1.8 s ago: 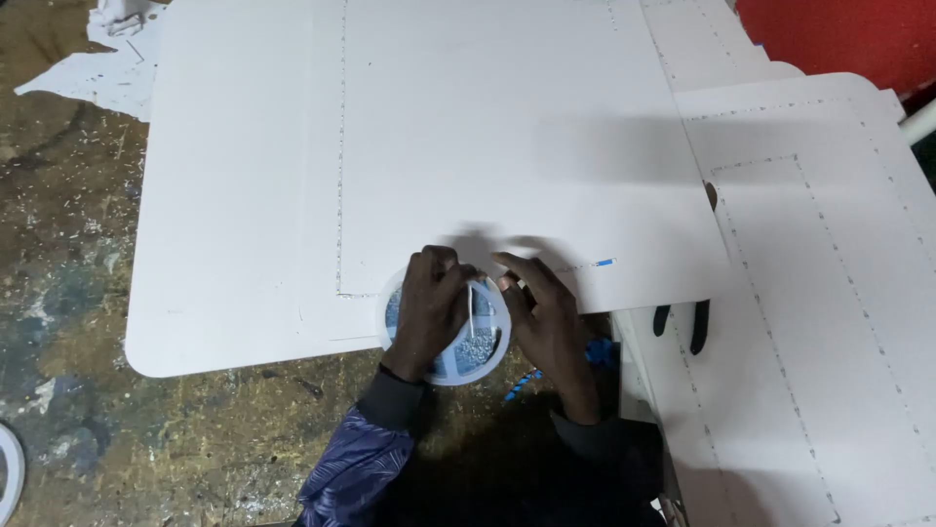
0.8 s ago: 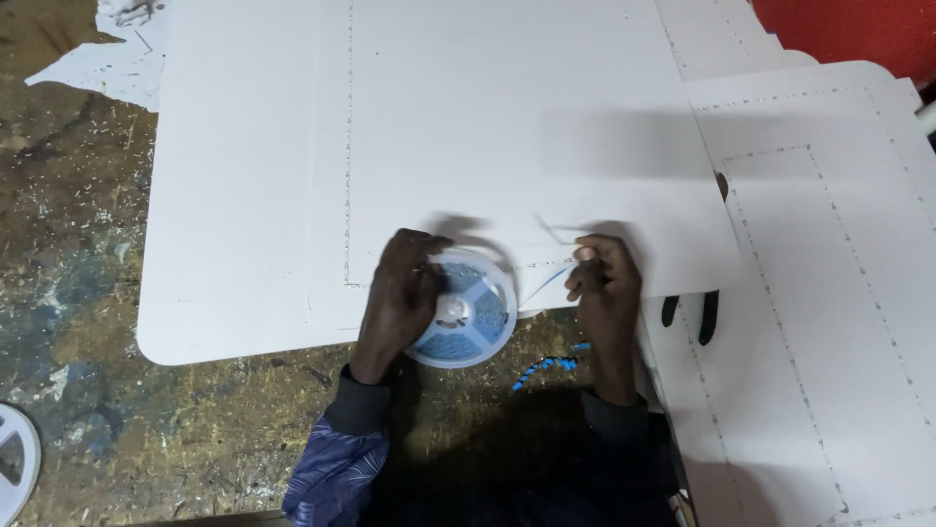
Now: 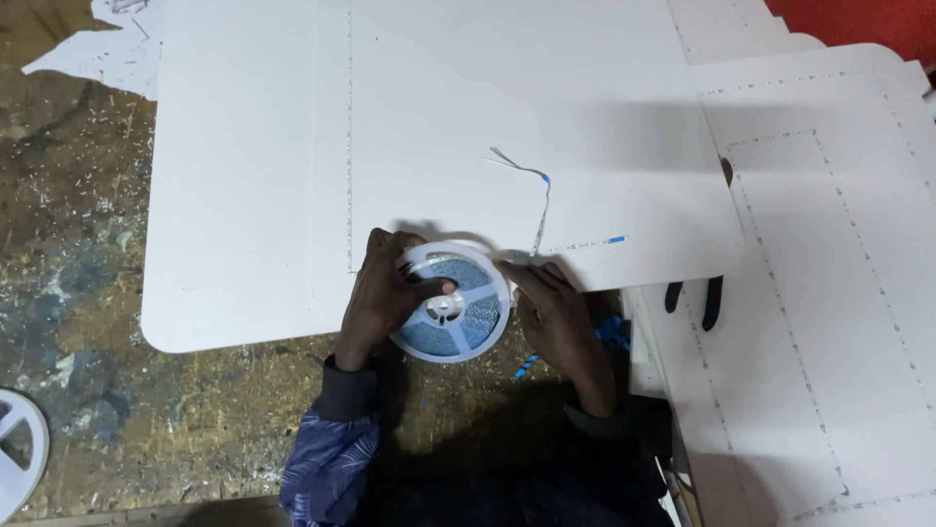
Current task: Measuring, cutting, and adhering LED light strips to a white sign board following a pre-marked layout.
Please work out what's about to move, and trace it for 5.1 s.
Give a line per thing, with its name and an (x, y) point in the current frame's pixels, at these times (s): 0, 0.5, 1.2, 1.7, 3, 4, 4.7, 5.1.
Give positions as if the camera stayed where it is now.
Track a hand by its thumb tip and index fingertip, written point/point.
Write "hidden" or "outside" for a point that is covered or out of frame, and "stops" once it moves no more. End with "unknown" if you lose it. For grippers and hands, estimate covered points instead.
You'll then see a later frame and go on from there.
white plastic reel of LED strip: (445, 302) (439, 275) (476, 220) (486, 235) (443, 225) (444, 225) (472, 227) (451, 229)
blue-backed LED strip with lead wires: (538, 242) (555, 268) (620, 228) (606, 220) (641, 253) (607, 248) (627, 241) (616, 263)
left hand: (458, 290)/(428, 250) (426, 255)/(398, 255) (477, 241)/(444, 216) (462, 239)/(447, 225) (447, 250)/(420, 219) (418, 253)/(418, 225) (470, 256)/(445, 220) (451, 253)/(429, 218)
right hand: (517, 295)/(493, 265) (524, 309)/(516, 273) (528, 270)/(552, 217) (534, 262)/(558, 199) (536, 288)/(540, 260) (583, 264)/(577, 266) (533, 285)/(548, 242) (512, 282)/(508, 275)

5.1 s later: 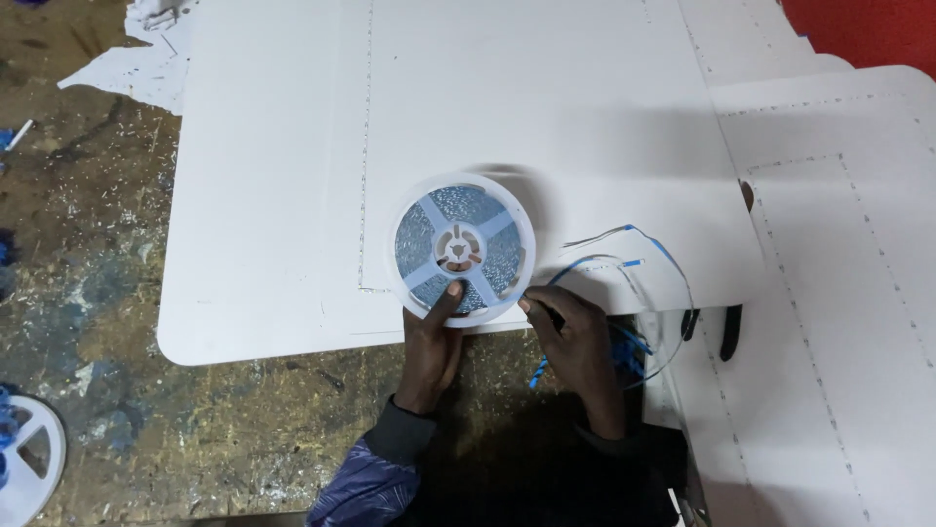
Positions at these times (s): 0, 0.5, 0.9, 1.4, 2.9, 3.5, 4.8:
white plastic reel of LED strip: (461, 249) (458, 247) (461, 247) (410, 247) (461, 260) (415, 269) (470, 261)
blue-backed LED strip with lead wires: (629, 285) (647, 279) (654, 280) (604, 294) (661, 307) (652, 301) (692, 320)
left hand: (460, 274)/(439, 237) (440, 282)/(433, 241) (455, 284)/(430, 236) (403, 285)/(391, 245) (479, 291)/(456, 255) (399, 301)/(406, 274) (458, 293)/(439, 239)
right hand: (522, 302)/(519, 294) (614, 297)/(609, 291) (560, 302)/(576, 256) (543, 293)/(535, 270) (525, 347)/(548, 277) (687, 298)/(706, 271) (491, 342)/(540, 257)

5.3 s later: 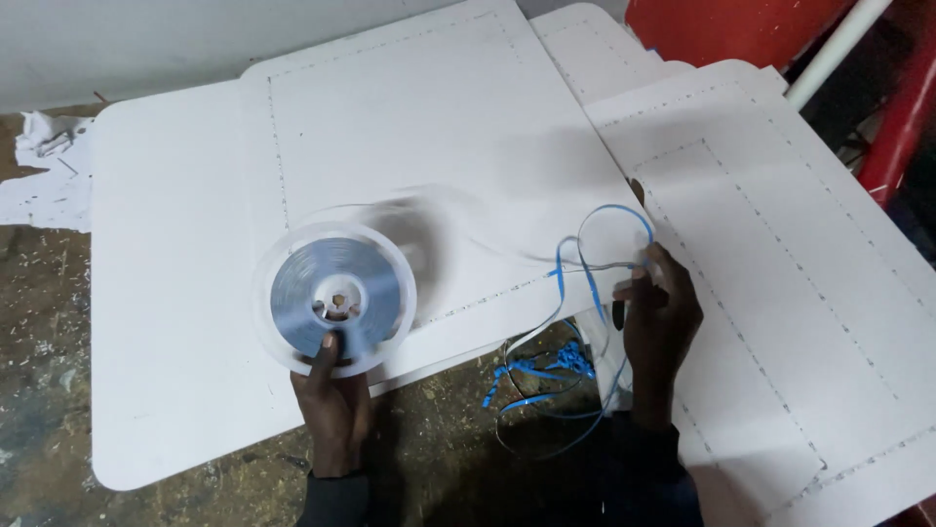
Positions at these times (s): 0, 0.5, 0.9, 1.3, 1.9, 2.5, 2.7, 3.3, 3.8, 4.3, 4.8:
white plastic reel of LED strip: (338, 300) (426, 319) (453, 322) (552, 268) (516, 308) (453, 402) (451, 406) (399, 327) (298, 304) (364, 295) (285, 310)
blue-backed LED strip with lead wires: (573, 300) (545, 322) (539, 335) (437, 354) (429, 356) (407, 325) (419, 326) (527, 297) (506, 315) (526, 300) (498, 291)
left hand: (335, 336)/(311, 303) (410, 334)/(401, 322) (351, 332)/(413, 311) (210, 345)/(272, 304) (398, 347)/(401, 319) (447, 387)/(416, 304) (448, 394)/(412, 308) (392, 350)/(367, 318) (298, 323)/(260, 307) (372, 315)/(334, 297) (287, 334)/(267, 313)
right hand: (640, 267)/(650, 248) (478, 338)/(481, 288) (498, 318)/(492, 298) (599, 272)/(599, 263) (574, 294)/(569, 270) (444, 360)/(437, 333) (427, 353)/(420, 354) (488, 312)/(500, 245) (601, 309)/(582, 277) (437, 362)/(423, 363) (565, 292)/(554, 274)

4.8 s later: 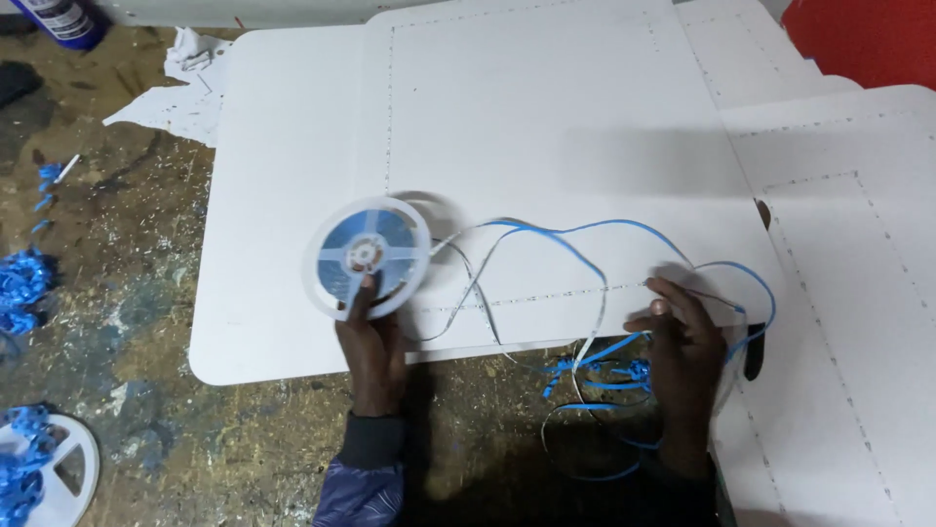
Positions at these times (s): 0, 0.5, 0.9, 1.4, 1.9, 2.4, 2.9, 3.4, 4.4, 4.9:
white plastic reel of LED strip: (366, 256) (259, 254) stops
blue-backed LED strip with lead wires: (585, 285) (548, 298) (556, 298) (575, 303) (556, 313) (529, 333) (532, 331) (480, 325) (448, 302) (448, 296)
left hand: (374, 281)/(355, 256) (330, 305)/(273, 287) (632, 338)/(621, 288) (644, 330)/(637, 325) (652, 307)/(660, 283) (618, 316)/(657, 285) (584, 339)/(582, 329) (508, 329)/(513, 312) (537, 304)/(540, 327) (530, 320)/(534, 291)
right hand: (660, 303)/(650, 282) (664, 313)/(661, 298) (712, 308)/(709, 291) (717, 321)/(773, 295) (647, 334)/(662, 308) (742, 327)/(756, 322) (701, 318)/(714, 313) (591, 306)/(591, 293) (588, 294)/(588, 282) (549, 312)/(543, 282)

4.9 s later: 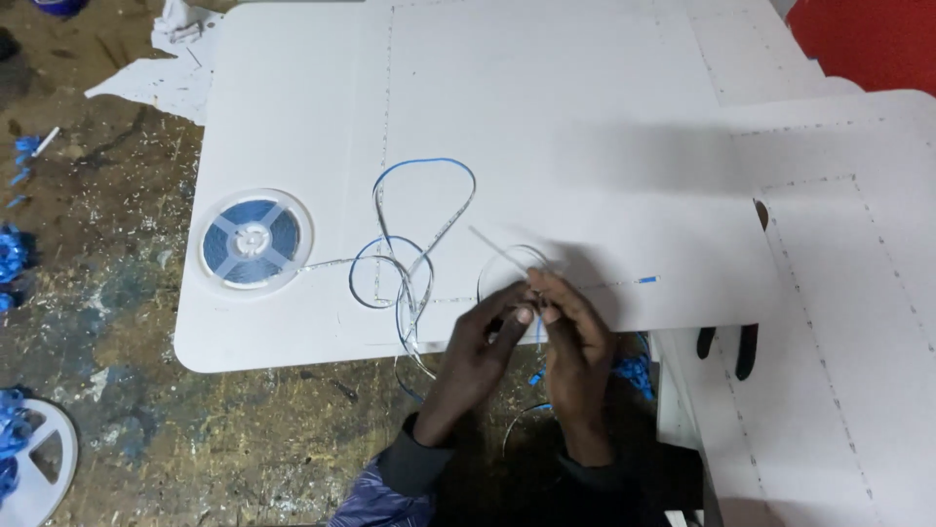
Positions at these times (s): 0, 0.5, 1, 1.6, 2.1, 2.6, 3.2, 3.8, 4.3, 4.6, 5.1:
left hand: (530, 312)/(534, 283) (519, 302)/(537, 296) (547, 330)/(558, 323) (551, 329)/(564, 332) (519, 305)/(528, 297) (531, 310)/(542, 303) (524, 316)/(534, 315) (524, 319)/(540, 319) (537, 324)/(548, 321) stops
right hand: (549, 305)/(543, 275) (516, 335)/(517, 289) (536, 279)/(537, 258) (571, 273)/(571, 266) (541, 310)/(539, 297) (549, 312)/(544, 303) (553, 316)/(544, 317) (551, 317)/(543, 318) stops

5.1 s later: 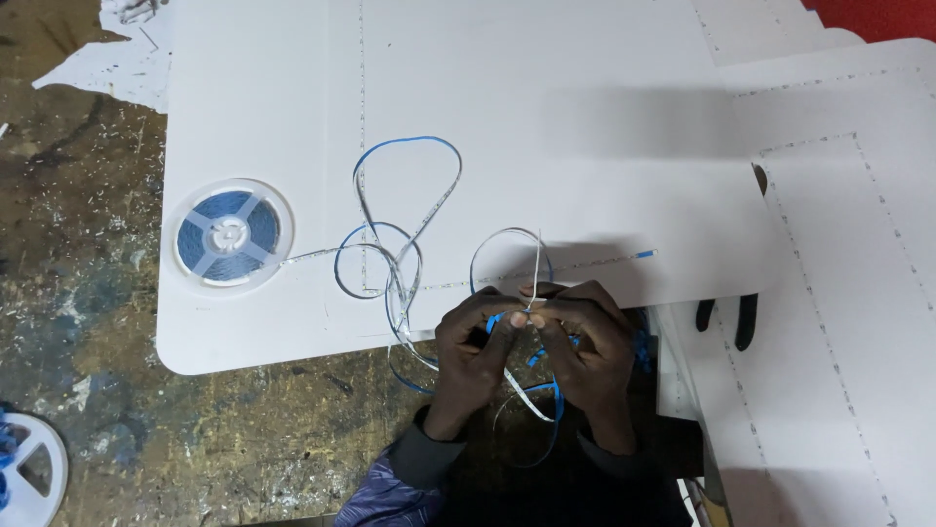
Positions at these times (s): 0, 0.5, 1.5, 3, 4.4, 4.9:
left hand: (522, 308)/(531, 309) (522, 308)/(538, 305) (525, 320)/(518, 296) (516, 308)/(530, 300) (459, 265)/(460, 266) (347, 239)/(326, 201)
right hand: (538, 311)/(537, 311) (537, 310)/(538, 306) (545, 311)/(537, 312) (550, 296)/(544, 295) (574, 288)/(569, 284) (683, 272)/(684, 272)

